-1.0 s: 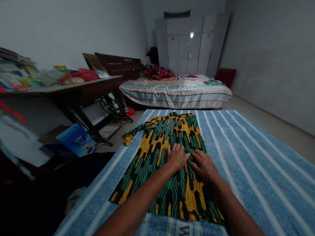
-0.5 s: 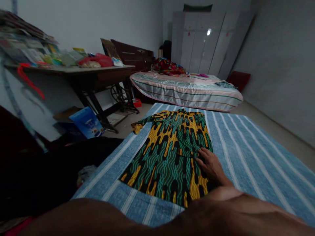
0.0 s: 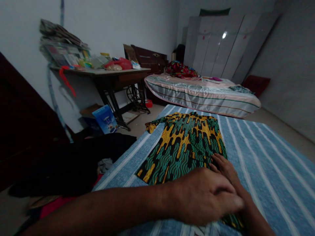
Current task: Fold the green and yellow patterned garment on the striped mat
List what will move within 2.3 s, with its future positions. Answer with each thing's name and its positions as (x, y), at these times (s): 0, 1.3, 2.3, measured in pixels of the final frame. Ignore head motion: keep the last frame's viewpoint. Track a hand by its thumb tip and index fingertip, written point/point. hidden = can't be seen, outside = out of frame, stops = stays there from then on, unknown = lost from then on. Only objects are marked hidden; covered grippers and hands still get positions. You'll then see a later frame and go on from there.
left hand: (233, 204)/(234, 212) (177, 189)/(180, 192) (181, 185)/(180, 182)
right hand: (211, 164)/(211, 157) (223, 173)/(221, 168) outside

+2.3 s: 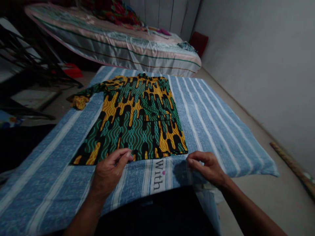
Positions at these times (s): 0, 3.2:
right hand: (189, 160)/(189, 167) (179, 188)/(178, 193)

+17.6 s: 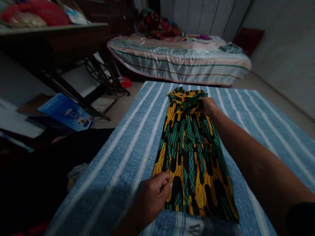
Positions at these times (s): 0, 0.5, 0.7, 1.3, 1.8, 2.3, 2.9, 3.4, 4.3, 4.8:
green and yellow patterned garment: (191, 134) (189, 135) (189, 135) (188, 136) (187, 132) (187, 127) (187, 124) (188, 123) (186, 121) (184, 122)
left hand: (170, 184)/(172, 186) (165, 160)/(168, 151) (165, 162)/(168, 151) (167, 163)/(169, 150) (170, 145)/(171, 139) (173, 133)/(172, 125) (179, 118)/(175, 112) (175, 108)/(175, 107) (177, 106)/(174, 106) (176, 107)/(174, 103)
right hand: (199, 98)/(199, 99) (196, 115)/(196, 118) (182, 133)/(186, 138) (187, 131)/(187, 134) (179, 134)/(178, 129) (181, 132)/(178, 128) (181, 132)/(178, 127) (200, 107)/(201, 104) (202, 101)/(203, 102) (167, 97)/(167, 95)

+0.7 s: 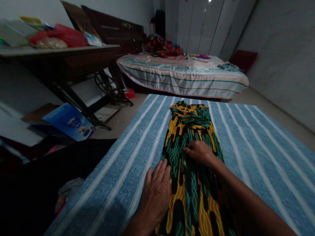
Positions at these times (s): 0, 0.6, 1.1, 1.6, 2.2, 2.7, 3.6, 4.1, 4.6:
green and yellow patterned garment: (192, 151) (191, 152) (190, 147) (190, 142) (190, 138) (191, 137) (189, 135) stops
left hand: (167, 181)/(171, 168) (169, 182)/(171, 167) (172, 162)/(173, 155) (176, 148)/(174, 139) (182, 132)/(178, 125) (178, 122)/(178, 120) (180, 120)/(177, 120) (178, 120)/(177, 117) (178, 121)/(178, 120)
right hand: (185, 149)/(189, 153) (190, 147)/(190, 150) (182, 149)/(181, 143) (184, 147)/(181, 143) (184, 147)/(181, 141) (203, 121)/(204, 117) (205, 116)/(206, 116) (170, 110)/(170, 108) (175, 102)/(176, 105)

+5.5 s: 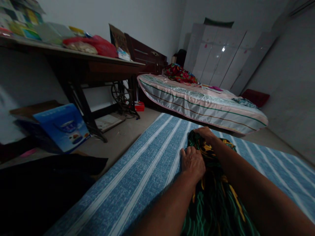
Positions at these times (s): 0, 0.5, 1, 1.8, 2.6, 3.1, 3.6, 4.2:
green and yellow patterned garment: (214, 185) (209, 185) (209, 184) (214, 188) (212, 188) (212, 188) (213, 189) (225, 190)
left hand: (201, 159)/(199, 156) (193, 150)/(191, 149) (190, 158)/(188, 159) (182, 153)/(183, 151) (196, 151)/(193, 145) (195, 152)/(193, 145) (195, 152)/(192, 145) (193, 148)/(191, 143)
right hand: (194, 132)/(195, 133) (191, 126)/(191, 129) unknown

